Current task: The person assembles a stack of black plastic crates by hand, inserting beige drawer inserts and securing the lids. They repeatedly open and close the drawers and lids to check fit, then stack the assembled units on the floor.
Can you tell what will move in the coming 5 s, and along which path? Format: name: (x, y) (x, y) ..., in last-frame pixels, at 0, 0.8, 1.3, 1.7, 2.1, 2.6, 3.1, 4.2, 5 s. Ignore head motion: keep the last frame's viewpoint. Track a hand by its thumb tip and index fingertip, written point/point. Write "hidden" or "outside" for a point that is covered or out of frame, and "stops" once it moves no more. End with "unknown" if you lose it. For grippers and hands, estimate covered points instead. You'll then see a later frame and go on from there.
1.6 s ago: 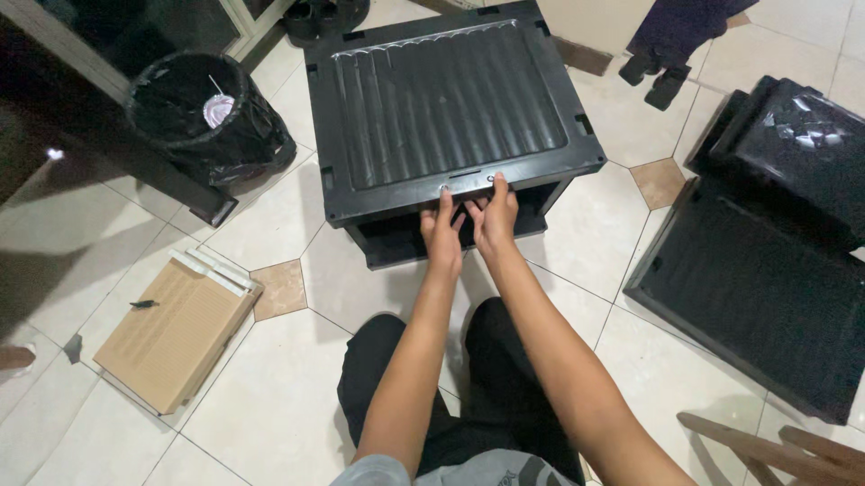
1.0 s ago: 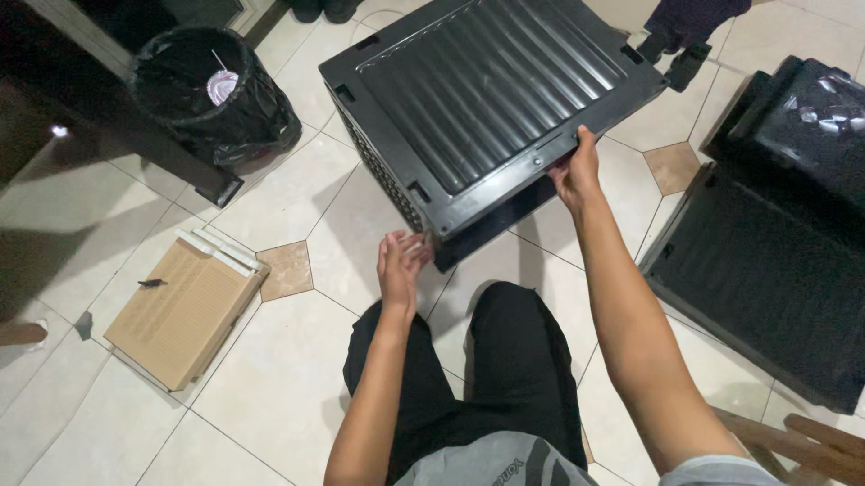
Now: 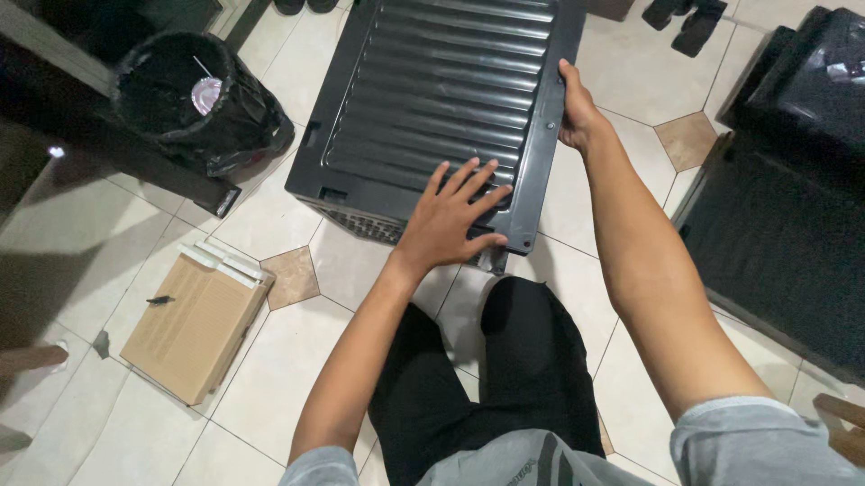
black ribbed crate lid: (439, 94) (444, 92) (454, 103) (458, 102) (453, 101) (452, 98) (446, 82) (454, 98) (471, 98)
black lattice-sided plastic crate: (385, 227) (410, 234) (426, 237) (435, 240) (474, 239) (478, 240) (468, 239) (448, 240) (458, 242)
left hand: (509, 247)/(509, 188) (538, 238)/(534, 178) (564, 225)/(556, 165) (601, 213)/(588, 194) (597, 219)/(571, 206) (590, 217)/(566, 207) (603, 189)/(573, 179) (600, 201)/(574, 193) (569, 171)/(574, 157)
right hand: (563, 61)/(533, 83) (585, 156)/(533, 160) (584, 211)/(550, 194) (543, 230)/(533, 209) (503, 228)/(522, 204) (503, 227)/(517, 207) (517, 226)/(529, 238) (532, 245)/(543, 250) (532, 240)/(540, 246)

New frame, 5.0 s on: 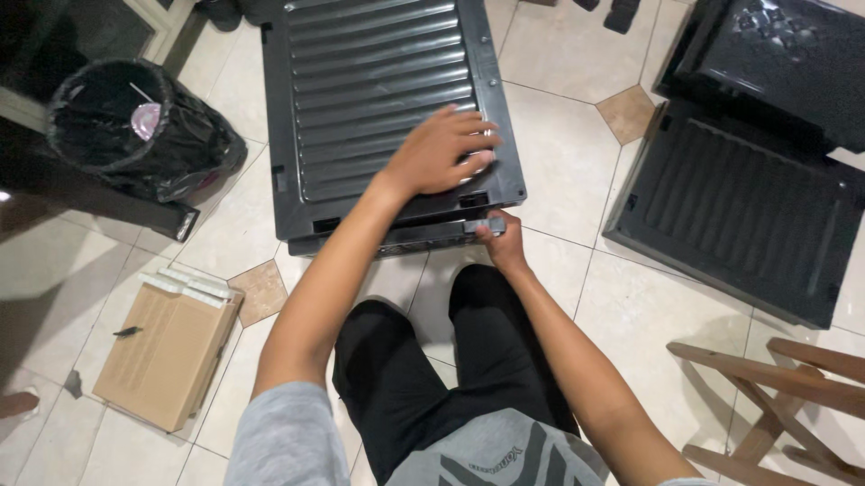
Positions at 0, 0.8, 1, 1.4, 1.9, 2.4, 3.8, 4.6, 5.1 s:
black ribbed crate lid: (385, 97) (381, 98) (380, 98) (363, 97) (333, 94) (325, 101) (328, 73) (311, 126) (317, 130)
black lattice-sided plastic crate: (406, 239) (397, 244) (398, 245) (406, 237) (428, 210) (428, 213) (336, 209) (376, 233) (365, 245)
left hand: (489, 158)/(495, 144) (307, 178)/(277, 155) (306, 177)/(286, 155) (311, 185)/(277, 165) (327, 201)/(285, 205) (334, 212)/(293, 217) (216, 127)/(180, 103) (252, 227)/(249, 203) (469, 180)/(463, 137)
right hand: (477, 228)/(489, 232) (514, 201)/(521, 183) (509, 184)/(522, 165) (507, 133)/(507, 120) (482, 70)/(487, 72) (473, 99)/(505, 67) (407, 213)/(390, 188) (468, 187)/(489, 105) (507, 173)/(511, 128)

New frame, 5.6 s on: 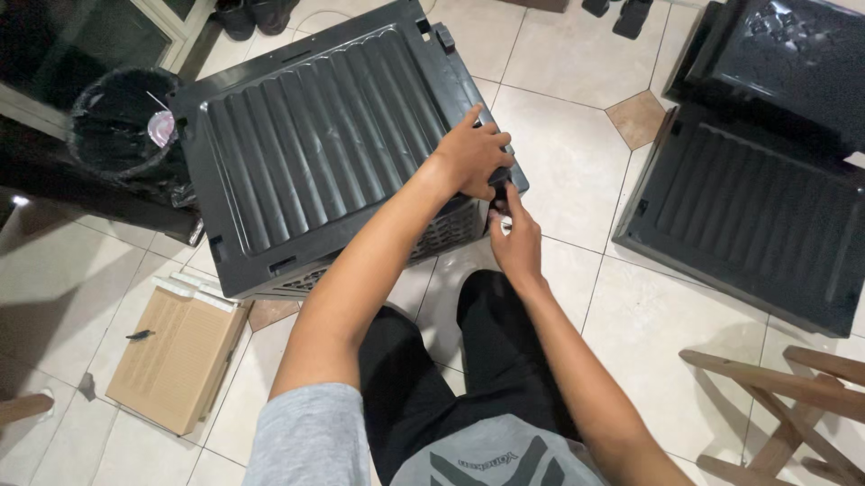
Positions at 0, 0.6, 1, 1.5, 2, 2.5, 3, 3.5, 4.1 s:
black ribbed crate lid: (331, 146) (339, 148) (332, 144) (336, 148) (332, 136) (307, 115) (318, 126) (329, 139) (334, 138)
black lattice-sided plastic crate: (426, 240) (436, 240) (439, 236) (441, 240) (432, 236) (414, 225) (424, 233) (378, 253) (392, 246)
left hand: (487, 196)/(506, 164) (497, 196)/(507, 184) (495, 192)/(501, 186) (495, 202)/(500, 193) (497, 182)/(504, 161) (471, 132)/(476, 122) (486, 182)/(488, 172) (494, 201)/(499, 197) (385, 187)/(375, 149)
right hand: (494, 214)/(506, 185) (468, 199)/(473, 185) (463, 191)/(460, 189) (452, 222)/(460, 181) (456, 215)/(473, 177) (457, 202)/(481, 200) (459, 204)/(471, 182) (463, 207)/(469, 185) (467, 207)/(484, 190)

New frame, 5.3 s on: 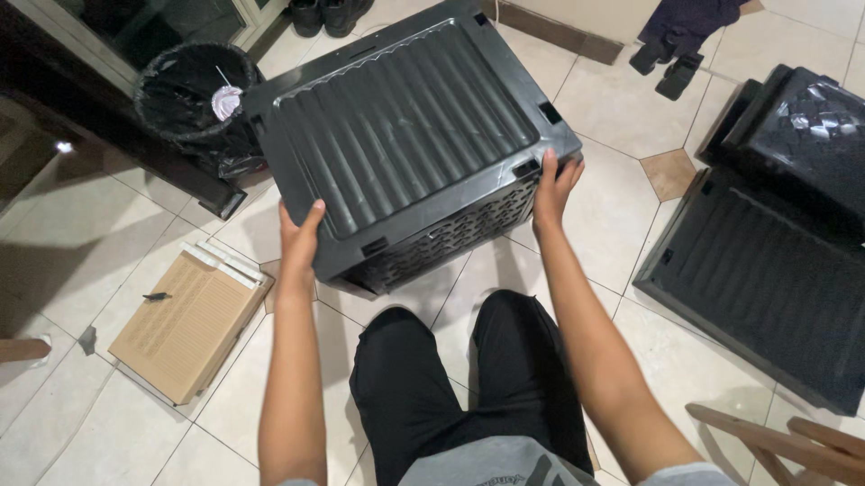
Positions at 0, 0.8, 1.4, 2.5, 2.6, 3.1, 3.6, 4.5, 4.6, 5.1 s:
black ribbed crate lid: (406, 135) (424, 141) (429, 153) (412, 129) (409, 129) (415, 122) (408, 119) stops
black lattice-sided plastic crate: (446, 243) (425, 262) (442, 289) (387, 246) (387, 246) (419, 245) (442, 245) (477, 241) stops
left hand: (320, 204)/(294, 189) (403, 241)/(360, 248) (428, 258)/(356, 254) (501, 272)/(513, 204) (510, 256)/(516, 191) (533, 222)/(527, 162) (520, 220)/(533, 199) (512, 212)/(516, 204) stops
right hand: (552, 154)/(570, 149) (576, 88)/(565, 88) (556, 95)/(560, 93) (527, 201)/(508, 192) (527, 187)/(507, 181) (535, 160)/(511, 167) (505, 229)/(518, 196) (498, 215)/(499, 208) stops

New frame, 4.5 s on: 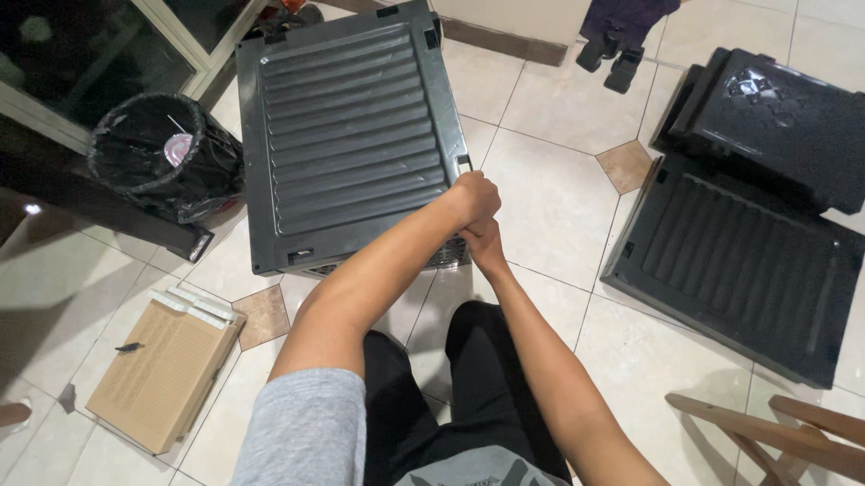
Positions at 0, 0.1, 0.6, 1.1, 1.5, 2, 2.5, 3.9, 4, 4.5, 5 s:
black ribbed crate lid: (354, 135) (350, 133) (354, 138) (363, 146) (357, 150) (360, 143) (360, 129) (356, 103) (349, 98) (343, 97) (366, 114)
black lattice-sided plastic crate: (439, 257) (439, 255) (437, 255) (420, 239) (421, 242) (405, 255) stops
left hand: (470, 225)/(474, 216) (472, 224)/(476, 216) (469, 224)/(471, 215) (477, 180)/(476, 166) (473, 187)/(474, 177) (505, 206)/(480, 195) (405, 195)/(398, 183) (251, 179)/(262, 163) (236, 171)/(249, 154) (225, 173)/(242, 156) (240, 214)/(262, 199)
right hand: (457, 229)/(458, 221) (457, 228)/(459, 221) (451, 231)/(458, 219) (461, 224)/(483, 233) (476, 221)/(483, 224) (456, 130)/(458, 140) (460, 137)/(453, 128) (491, 123)/(479, 130) (493, 112)/(479, 119) (480, 117)/(476, 126) (519, 26)/(506, 18)

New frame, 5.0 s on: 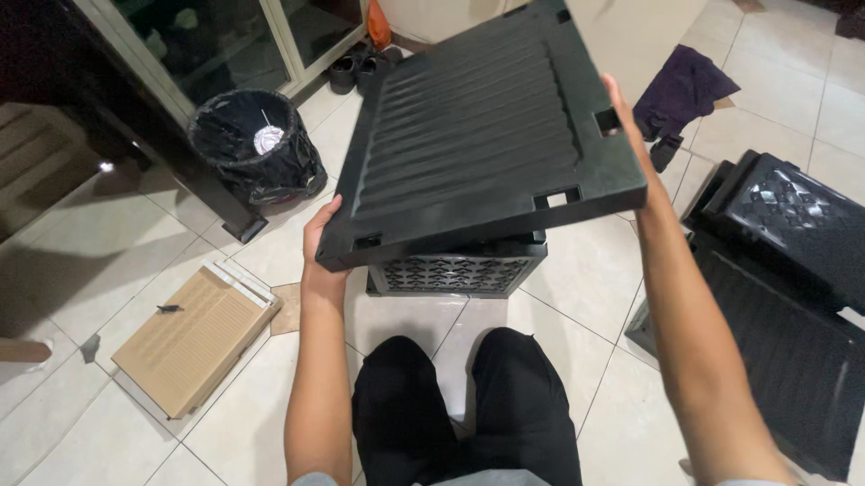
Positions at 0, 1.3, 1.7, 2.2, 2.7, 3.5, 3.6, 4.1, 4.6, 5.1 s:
black ribbed crate lid: (466, 135) (441, 102) (399, 54) (434, 115) (452, 146) (459, 168) (461, 168) (445, 148) (461, 63) (421, 99)
left hand: (336, 199)/(357, 191) (354, 146)/(344, 146) (290, 104)/(284, 110) (305, 133)/(308, 130) (323, 159)/(328, 155) (330, 160)/(310, 146) (351, 164)/(328, 140) (465, 228)/(486, 207) (434, 135)/(452, 74) (317, 70)/(308, 48)
right hand: (608, 88)/(594, 82) (483, 53)/outside (555, 44)/(596, 14) (574, 92)/(561, 90) (579, 139)/(576, 113) (588, 166)/(580, 152) (589, 169)/(580, 156) (574, 152)/(565, 147) (590, 80)/(573, 99) (546, 113)/(533, 104)

